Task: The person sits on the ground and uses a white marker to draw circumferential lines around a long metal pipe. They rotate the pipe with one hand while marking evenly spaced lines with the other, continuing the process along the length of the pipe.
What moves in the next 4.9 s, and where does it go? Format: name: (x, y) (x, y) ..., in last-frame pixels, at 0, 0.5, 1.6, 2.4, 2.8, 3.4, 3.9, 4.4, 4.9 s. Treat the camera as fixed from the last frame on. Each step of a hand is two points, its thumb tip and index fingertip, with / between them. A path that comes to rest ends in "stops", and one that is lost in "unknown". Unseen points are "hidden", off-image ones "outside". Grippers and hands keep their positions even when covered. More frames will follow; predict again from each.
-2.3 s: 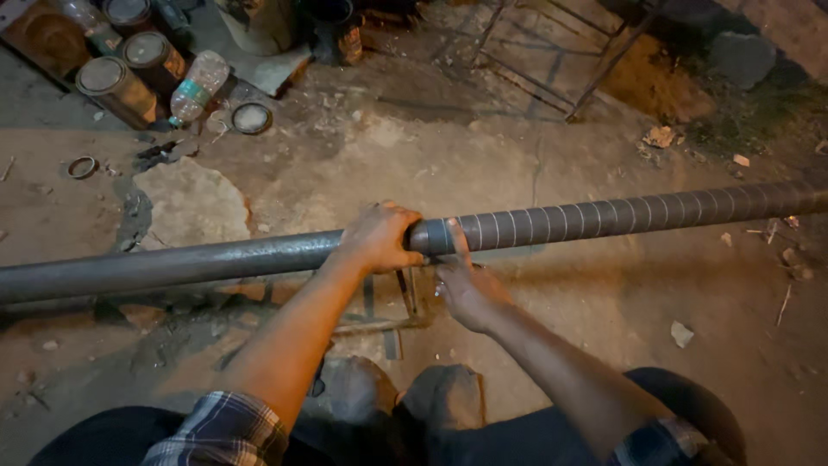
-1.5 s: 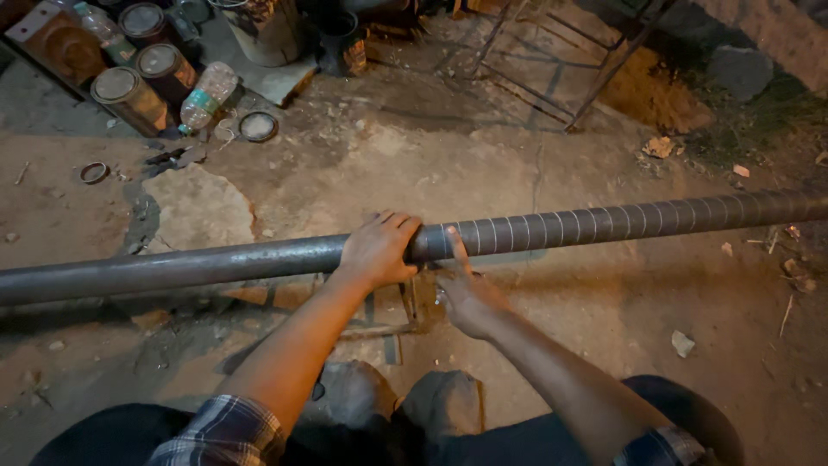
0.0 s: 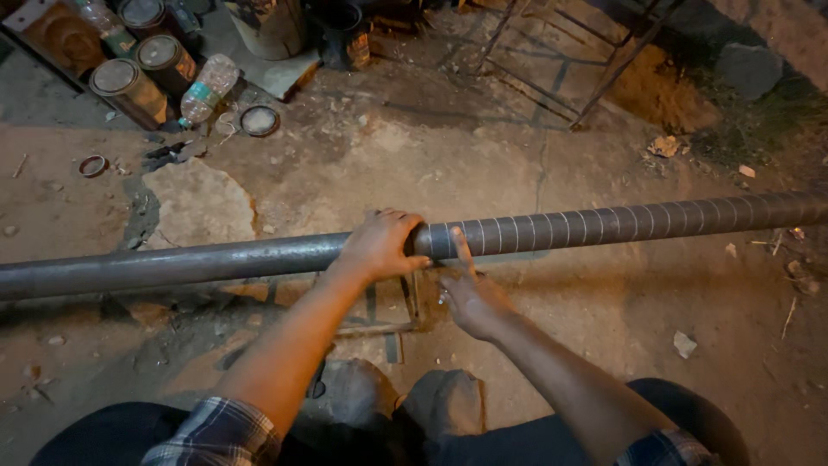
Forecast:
small white chalk marker: (442, 296) (442, 297) (444, 298) (445, 297) (442, 299) (477, 296) (506, 269) (502, 279) (501, 286)
left hand: (428, 265)/(421, 223) (423, 267)/(423, 226) (429, 267)/(421, 226) (432, 264)/(422, 222) (424, 268)/(424, 213) (425, 268)/(418, 221) (416, 264)/(415, 206) (287, 282)/(295, 251) (281, 287)/(289, 240)
right hand: (443, 296)/(442, 288) (441, 297)/(440, 289) (445, 296)/(441, 286) (445, 296)/(443, 288) (440, 298)/(437, 289) (480, 287)/(490, 292) (513, 262)/(519, 264) (507, 273)/(511, 271) (504, 279)/(506, 273)

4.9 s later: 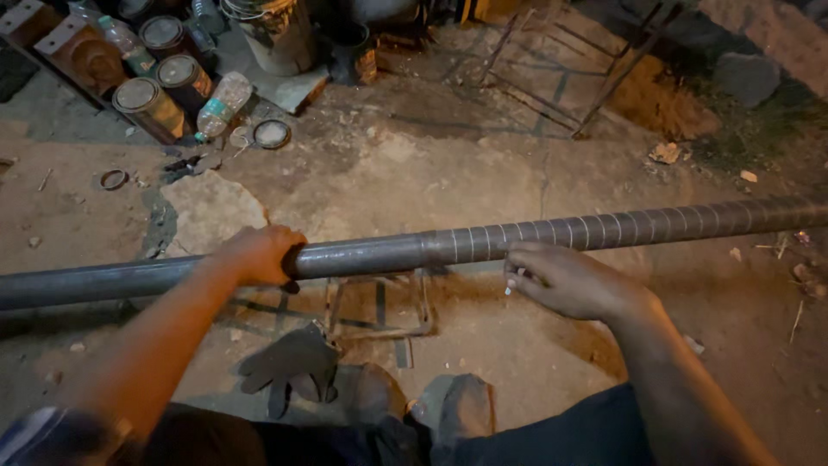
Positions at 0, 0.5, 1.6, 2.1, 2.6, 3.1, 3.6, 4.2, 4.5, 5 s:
small white chalk marker: (508, 290) (480, 298) (453, 301) (445, 299) (443, 298) (443, 296) (442, 298) (449, 302) (456, 349) (460, 332)
left hand: (294, 293)/(301, 248) (308, 283)/(314, 235) (442, 278)/(431, 233) (435, 269)/(431, 230) (430, 270)/(430, 227) (429, 268)/(433, 223) (428, 269)/(435, 220) (426, 270)/(437, 214) (362, 287)/(371, 229) (316, 289)/(307, 248)
right hand: (511, 283)/(513, 277) (486, 299)/(492, 293) (454, 301)/(459, 300) (445, 295)/(437, 278) (441, 294)/(447, 291) (443, 292)/(447, 291) (444, 292)/(445, 285) (454, 296)/(456, 292) (453, 343)/(455, 335) (458, 325)/(456, 324)

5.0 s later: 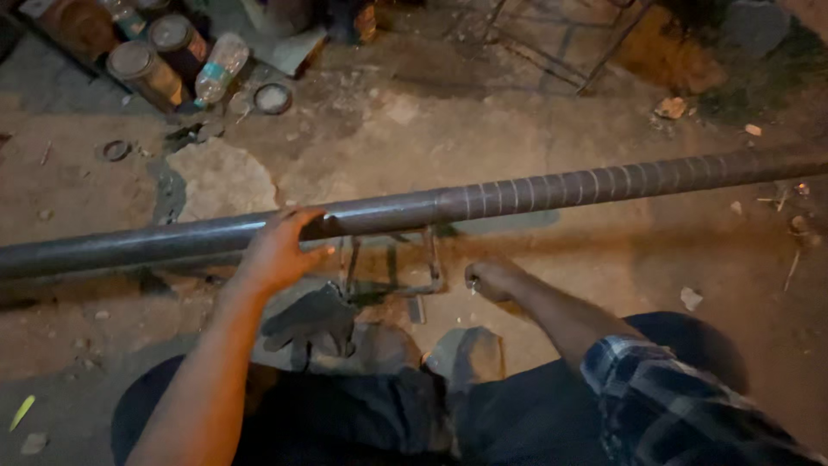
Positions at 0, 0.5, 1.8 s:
small white chalk marker: (472, 287) (450, 291) (450, 291)
left hand: (330, 251)/(319, 212) (330, 236)/(318, 204) (350, 237)/(332, 180)
right hand: (467, 284)/(465, 283) (469, 279)/(459, 274) (451, 192)/(453, 147)

